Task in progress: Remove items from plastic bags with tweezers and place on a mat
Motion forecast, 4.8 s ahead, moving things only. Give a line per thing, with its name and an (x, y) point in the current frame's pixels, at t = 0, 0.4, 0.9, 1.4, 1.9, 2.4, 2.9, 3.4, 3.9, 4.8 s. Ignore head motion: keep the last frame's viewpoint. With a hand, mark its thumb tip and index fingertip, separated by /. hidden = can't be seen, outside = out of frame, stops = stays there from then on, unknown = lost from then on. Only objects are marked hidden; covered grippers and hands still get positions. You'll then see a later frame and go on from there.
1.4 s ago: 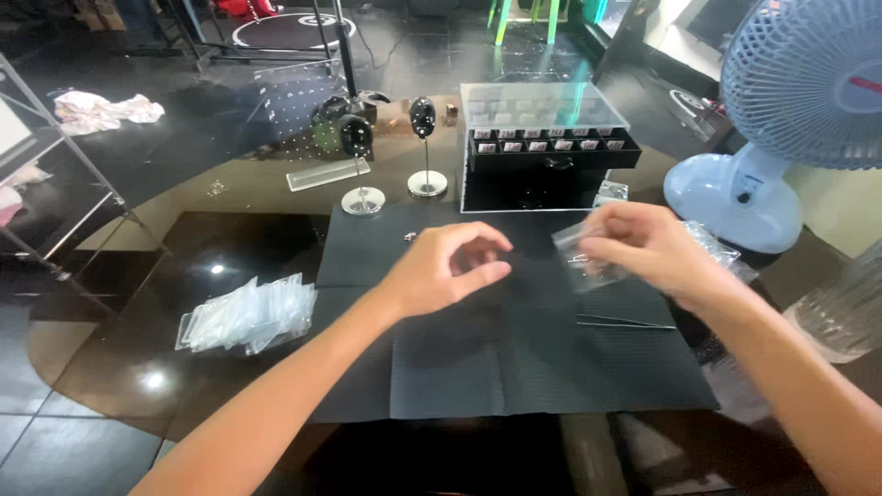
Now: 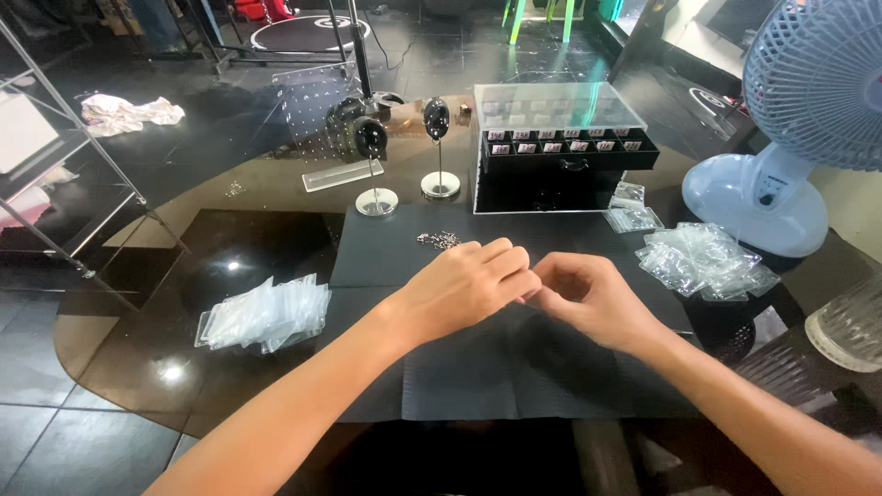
small clear zip bag: hidden (509, 312) (526, 297) (524, 281) (525, 278) (524, 276) (515, 265) (515, 266) (512, 256) (511, 264)
metal tweezers: (618, 335) (618, 335) (618, 335) (618, 335) (618, 335) (618, 335) (618, 335) (633, 333) (632, 308) (562, 245)
left hand: (530, 293)/(512, 285) (526, 307)/(516, 281) (532, 322)/(537, 281) (532, 299)/(537, 261) (529, 288)/(537, 266) (529, 286)/(538, 270) (518, 269)/(518, 262) (516, 267)/(520, 261) (513, 275)/(524, 242) (516, 277)/(527, 249)
right hand: (530, 292)/(526, 292) (526, 293)/(518, 292) (536, 296)/(530, 300) (536, 282)/(533, 289) (534, 284)/(531, 288) (538, 280)/(536, 288) (584, 263)/(567, 260) (644, 335)/(641, 333) (644, 316)/(637, 309) (569, 253)/(563, 247)

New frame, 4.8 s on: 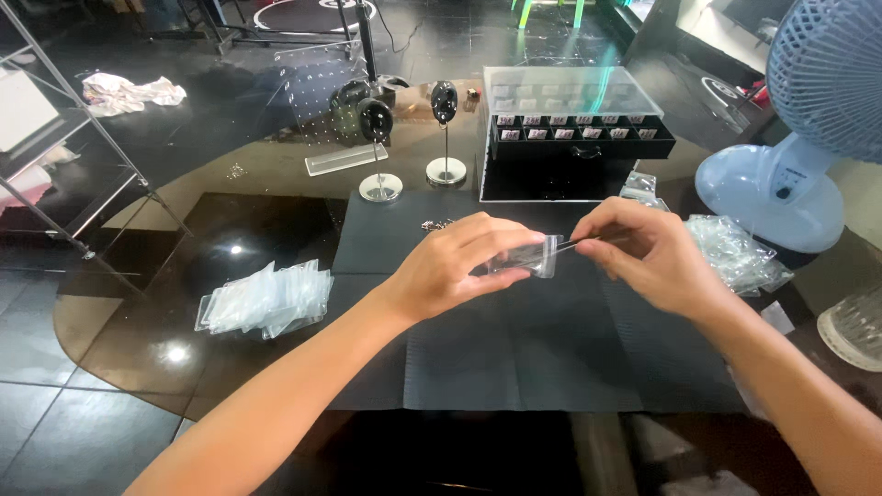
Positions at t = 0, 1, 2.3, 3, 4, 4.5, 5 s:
small clear zip bag: (524, 256) (521, 262) (525, 263) (523, 254) (524, 263) (512, 248) (419, 161)
metal tweezers: (593, 240) (576, 252) (562, 253) (564, 247) (562, 256) (591, 234) (514, 213)
left hand: (528, 270)/(540, 241) (523, 275)/(532, 235) (529, 283)/(533, 239) (525, 268)/(532, 229) (526, 277)/(537, 241) (517, 266)/(523, 227) (433, 173)/(427, 135)
right hand: (582, 246)/(576, 239) (565, 255)/(560, 250) (565, 250)/(562, 248) (568, 248)/(565, 244) (563, 250)/(559, 246) (589, 227)/(589, 228) (521, 204)/(519, 201)

